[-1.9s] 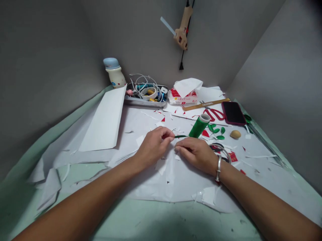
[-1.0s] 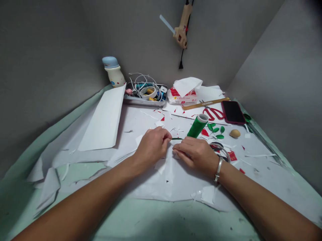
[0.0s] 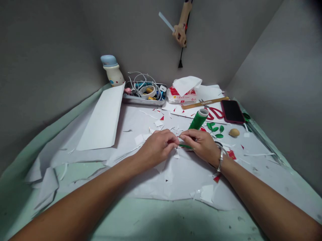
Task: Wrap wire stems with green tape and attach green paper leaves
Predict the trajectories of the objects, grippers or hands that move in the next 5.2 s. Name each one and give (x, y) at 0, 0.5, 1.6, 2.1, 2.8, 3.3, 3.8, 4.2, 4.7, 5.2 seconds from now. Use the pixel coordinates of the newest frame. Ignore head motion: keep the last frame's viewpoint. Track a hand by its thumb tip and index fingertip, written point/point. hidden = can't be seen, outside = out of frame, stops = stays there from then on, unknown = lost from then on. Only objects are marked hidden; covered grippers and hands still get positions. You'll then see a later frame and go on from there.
green wrapped leaf on wire stem: (184, 147) (180, 148) (176, 133) (183, 140) (183, 142) (177, 132) (179, 133) (181, 138) (185, 137) (188, 136)
left hand: (174, 144)/(178, 146) (171, 146)/(175, 148) (167, 135)/(169, 137) (173, 140)/(175, 142) (174, 141)/(177, 144) (171, 135)/(173, 137) (171, 136)/(173, 138) (171, 140)/(175, 142) (173, 140)/(175, 134) (175, 141)/(179, 132)
right hand: (182, 137)/(179, 140) (180, 141)/(176, 144) (175, 151)/(173, 152) (180, 142)/(177, 145) (181, 138)/(179, 143) (176, 145)/(175, 130) (182, 137)/(182, 126) (175, 138)/(173, 137) (177, 138)/(178, 141) (180, 136)/(181, 139)

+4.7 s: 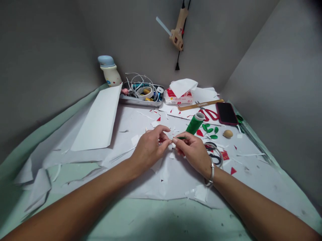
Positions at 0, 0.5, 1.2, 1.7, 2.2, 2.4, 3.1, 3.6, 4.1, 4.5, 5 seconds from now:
green wrapped leaf on wire stem: (180, 138) (183, 137) (179, 137) (176, 134) (175, 144) (180, 148) (179, 152) (172, 136) (180, 142) (175, 145) (180, 140)
left hand: (169, 141)/(171, 135) (171, 142)/(175, 133) (169, 140)/(171, 142) (166, 137)/(169, 138) (166, 145)/(170, 146) (169, 147)/(174, 150) (168, 150)/(174, 154) (163, 140)/(167, 141) (169, 144)/(173, 146) (165, 146)/(169, 148) (170, 142)/(172, 144)
right hand: (173, 139)/(174, 142) (176, 137)/(177, 140) (173, 138)/(173, 139) (171, 142)/(171, 144) (178, 139)/(175, 141) (180, 135)/(177, 136) (178, 138)/(175, 140) (175, 147)/(171, 149) (176, 143)/(173, 144) (177, 142)/(173, 143) (176, 146)/(172, 147)

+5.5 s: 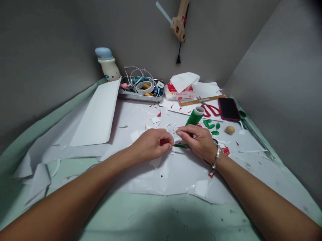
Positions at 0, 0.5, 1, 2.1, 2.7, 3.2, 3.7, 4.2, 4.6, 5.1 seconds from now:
green wrapped leaf on wire stem: (181, 146) (174, 133) (178, 133) (179, 144) (174, 141) (173, 131) (180, 135) (176, 141) (180, 140) (179, 146)
left hand: (169, 145)/(173, 147) (164, 135)/(168, 137) (168, 135)/(171, 137) (167, 142)/(172, 145) (166, 141)/(170, 142) (163, 133)/(167, 135) (169, 135)/(172, 138) (166, 142)/(170, 144) (170, 140)/(174, 143) (170, 144)/(173, 146)
right hand: (179, 133)/(176, 135) (174, 145)/(170, 143) (175, 141)/(172, 142) (179, 135)/(176, 137) (177, 138)/(173, 140) (173, 148)/(170, 149) (176, 139)/(173, 141) (178, 137)/(174, 139) stops

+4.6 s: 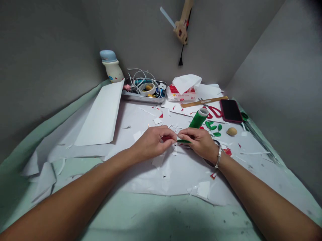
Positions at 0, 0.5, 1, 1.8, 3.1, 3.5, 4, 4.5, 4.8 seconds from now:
green wrapped leaf on wire stem: (183, 141) (181, 147) (177, 132) (175, 142) (176, 131) (182, 146) (175, 136) (183, 143) (176, 135)
left hand: (172, 141)/(176, 144) (172, 145)/(175, 147) (166, 135)/(170, 136) (169, 141)/(173, 142) (166, 133)/(169, 136) (171, 145)/(175, 148) (164, 137)/(168, 139) (173, 143)/(176, 145) (165, 137)/(169, 139)
right hand: (180, 137)/(177, 139) (180, 136)/(177, 139) (175, 146)/(171, 146) (177, 144)/(173, 144) (175, 147)/(172, 148) (183, 133)/(180, 134) (176, 145)/(172, 146) (179, 137)/(177, 139) (175, 147)/(171, 149)

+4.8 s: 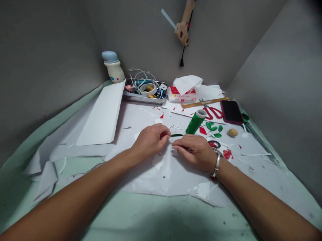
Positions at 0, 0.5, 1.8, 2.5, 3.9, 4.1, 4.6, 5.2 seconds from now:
green wrapped leaf on wire stem: (177, 135) (185, 148) (178, 133) (180, 134) (188, 148) (185, 135) (184, 148) (178, 134)
left hand: (165, 137)/(170, 139) (174, 146)/(178, 149) (167, 137)/(170, 139) (171, 137)/(174, 138) (176, 147)/(180, 149) (174, 136)/(177, 138) (174, 145)/(177, 148) (168, 135)/(170, 137)
right hand: (176, 148)/(172, 150) (182, 135)/(179, 137) (174, 150)/(173, 151) (176, 146)/(173, 147) (184, 133)/(182, 135) (179, 141)/(175, 142) (183, 136)/(180, 138) (176, 149)/(172, 149)

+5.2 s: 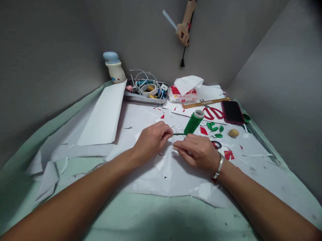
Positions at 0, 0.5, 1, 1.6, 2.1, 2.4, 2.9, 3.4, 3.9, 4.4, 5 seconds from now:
green wrapped leaf on wire stem: (179, 134) (185, 136) (176, 140) (185, 136) (177, 146) (186, 146) (181, 133) (181, 142) (187, 147) (186, 146) (184, 137)
left hand: (169, 135)/(171, 138) (174, 138)/(176, 140) (170, 140)/(174, 141) (174, 140)/(177, 141) (172, 145)/(174, 147) (174, 147)/(178, 148) (171, 136)/(175, 137) (170, 141)/(176, 143) (175, 145)/(180, 147) (175, 146)/(179, 147) (173, 140)/(176, 141)
right hand: (177, 149)/(174, 149) (180, 142)/(176, 143) (180, 144)/(176, 143) (179, 143)/(174, 145) (180, 143)/(175, 144) (182, 136)/(180, 139) (176, 147)/(172, 149) (184, 136)/(179, 138) (183, 135)/(182, 137) (182, 135)/(181, 138) (179, 139)/(178, 142)

